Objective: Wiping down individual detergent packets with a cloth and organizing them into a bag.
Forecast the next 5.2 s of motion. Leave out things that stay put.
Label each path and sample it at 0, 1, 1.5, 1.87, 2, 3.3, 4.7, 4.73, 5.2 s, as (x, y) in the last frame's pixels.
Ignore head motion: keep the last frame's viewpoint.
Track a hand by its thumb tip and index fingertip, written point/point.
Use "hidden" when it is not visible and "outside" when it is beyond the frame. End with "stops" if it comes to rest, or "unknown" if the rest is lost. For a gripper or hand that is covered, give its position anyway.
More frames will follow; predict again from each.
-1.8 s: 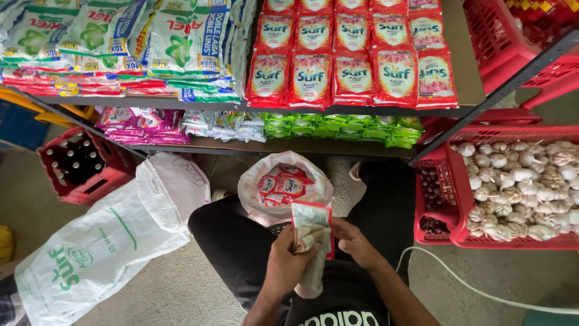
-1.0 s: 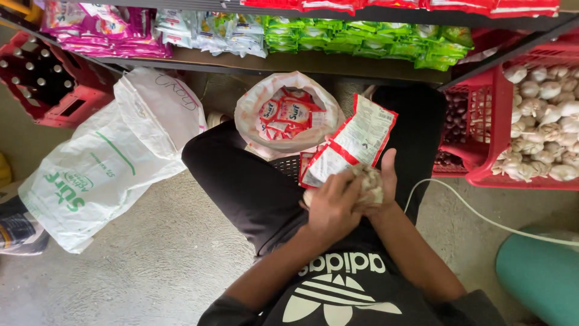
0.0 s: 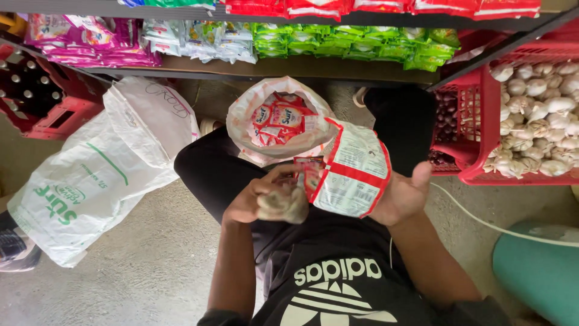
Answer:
strip of red and white detergent packets: (348, 172) (325, 183) (319, 171) (322, 192) (321, 163) (319, 189) (312, 188) (315, 186) (345, 171)
beige wiping cloth: (283, 205) (304, 229) (349, 208) (310, 153) (332, 180) (327, 176) (295, 226) (295, 228) (280, 201)
left hand: (282, 217)/(294, 202) (308, 236)/(313, 223) (335, 207)/(337, 196) (317, 159)/(300, 154) (329, 182)/(321, 180) (330, 180)/(318, 171) (297, 233)/(303, 218) (298, 234)/(303, 219) (283, 209)/(286, 192)
right hand: (431, 170)/(361, 157) (367, 160)/(332, 155) (371, 174)/(335, 171) (354, 180)/(316, 173) (359, 172)/(324, 168) (353, 178)/(308, 174) (350, 164)/(312, 167) (355, 163)/(316, 162) (395, 163)/(347, 143)

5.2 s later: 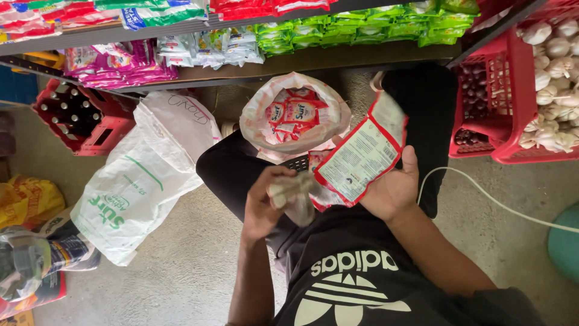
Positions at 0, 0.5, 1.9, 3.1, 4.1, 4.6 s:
strip of red and white detergent packets: (360, 158) (342, 180) (309, 198) (330, 164) (337, 188) (334, 174)
beige wiping cloth: (293, 194) (327, 155) (278, 239) (345, 187) (330, 157) (300, 216)
left hand: (296, 202)/(298, 185) (328, 164)/(323, 156) (279, 248)/(291, 238) (339, 190)/(339, 179) (327, 167)/(323, 162) (304, 222)/(311, 213)
right hand: (415, 146)/(361, 129) (371, 156)/(325, 158) (329, 205)/(307, 196) (368, 169)/(331, 178) (361, 178)/(325, 175) (382, 160)/(347, 164)

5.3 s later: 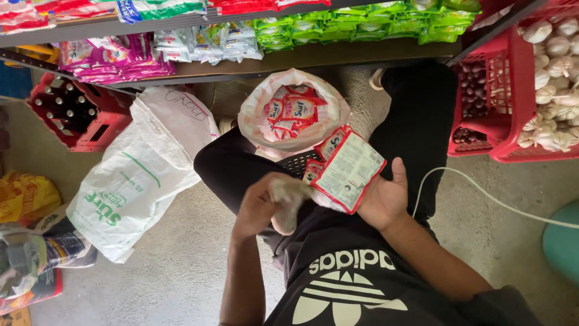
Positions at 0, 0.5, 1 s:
strip of red and white detergent packets: (346, 169) (326, 200) (336, 160)
beige wiping cloth: (289, 199) (328, 155) (350, 188)
left hand: (286, 204)/(295, 185) (328, 162)/(321, 157) (346, 193)/(345, 181)
right hand: (399, 160)/(358, 153) (361, 176)/(317, 181) (386, 160)/(341, 160)

